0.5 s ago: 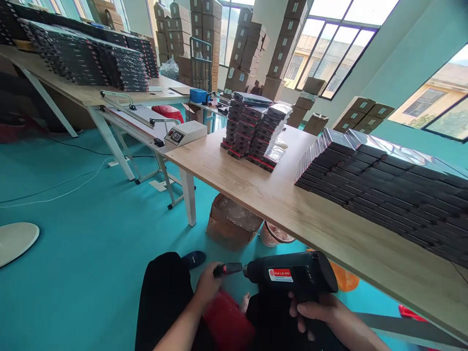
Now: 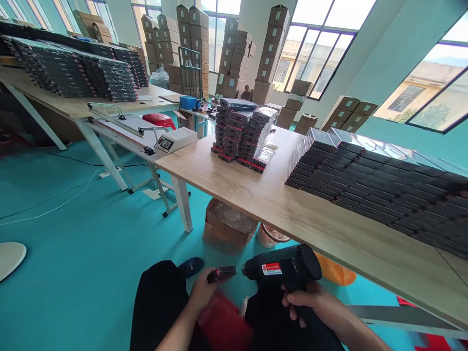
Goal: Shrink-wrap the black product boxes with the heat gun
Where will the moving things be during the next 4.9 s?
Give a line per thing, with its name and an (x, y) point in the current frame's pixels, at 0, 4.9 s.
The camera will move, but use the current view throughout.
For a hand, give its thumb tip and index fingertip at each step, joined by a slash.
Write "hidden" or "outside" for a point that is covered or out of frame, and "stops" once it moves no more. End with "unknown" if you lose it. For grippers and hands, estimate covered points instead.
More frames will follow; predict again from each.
left hand: (217, 281)/(221, 272) (208, 255)/(215, 263)
right hand: (286, 296)/(281, 291) (290, 281)/(280, 279)

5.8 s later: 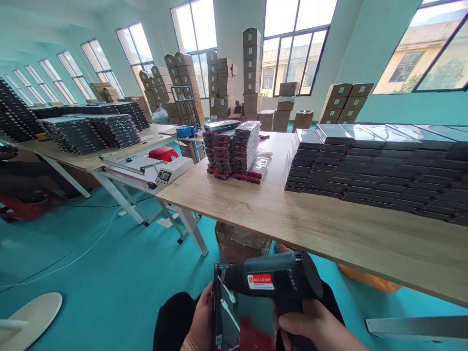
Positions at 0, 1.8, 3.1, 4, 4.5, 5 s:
black product box in shrink film: (227, 308) (211, 298) (195, 277) (200, 276) (207, 283) (211, 293)
black heat gun: (276, 283) (266, 305) (257, 299) (295, 292) (278, 270) (261, 250)
left hand: (219, 285)/(224, 283) (204, 283)/(200, 269) (185, 273)/(197, 261) (194, 275)/(195, 260) (202, 279)/(202, 277) (208, 285)/(208, 286)
right hand: (277, 314)/(274, 318) (285, 344)/(278, 337) (266, 339)/(264, 340) (302, 325)/(287, 317) unknown

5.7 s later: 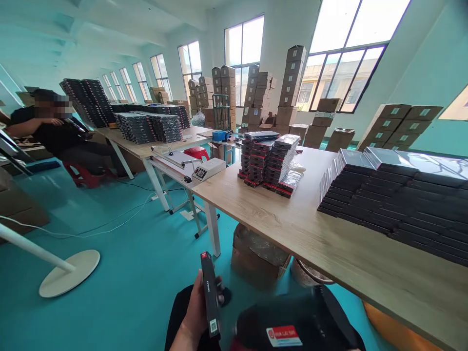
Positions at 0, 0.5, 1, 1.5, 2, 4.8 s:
black product box in shrink film: (211, 295) (232, 297) (236, 300) (237, 299) (232, 299) (215, 278)
black heat gun: hidden hidden (299, 279) (289, 276) (294, 263) (308, 303)
left hand: (210, 272)/(217, 270) (228, 272)/(240, 281) (232, 280)/(238, 283) (232, 278)/(235, 275) (228, 276)/(238, 279) (212, 278)/(212, 267)

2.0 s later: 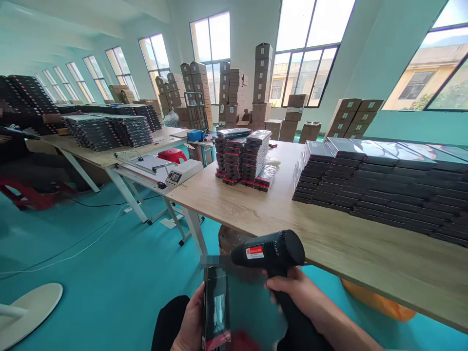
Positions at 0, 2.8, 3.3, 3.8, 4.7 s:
black product box in shrink film: (217, 307) (199, 289) (203, 286) stops
black heat gun: (271, 257) (286, 293) (284, 313) (276, 276) (261, 282)
left hand: (211, 283)/(222, 285) (196, 289)/(195, 278) (198, 289)/(198, 280) unknown
right hand: (268, 285)/(264, 277) (290, 322)/(278, 317) (295, 348)/(287, 348) (278, 306)/(270, 300) (271, 321)/(268, 318)

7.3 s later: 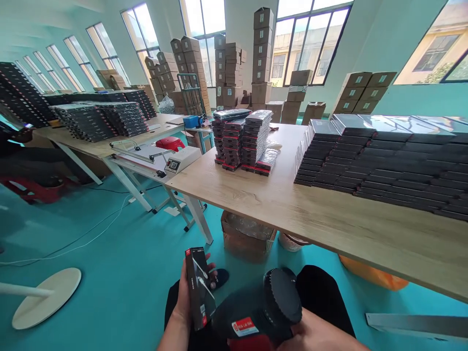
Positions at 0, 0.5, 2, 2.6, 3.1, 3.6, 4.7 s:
black product box in shrink film: (200, 287) (210, 294) hidden (191, 270) (193, 270) (209, 281) (206, 292)
black heat gun: (260, 314) (247, 263) (245, 240) (253, 286) (264, 270) (253, 255) (263, 286)
left hand: (189, 257)/(209, 255) (203, 267)/(205, 265) unknown
right hand: outside/(269, 341) (255, 291)/(251, 286) (249, 278)/(246, 268) (262, 325)/(256, 323) (268, 309)/(264, 307) (260, 288)/(258, 280) (283, 330)/(274, 325)

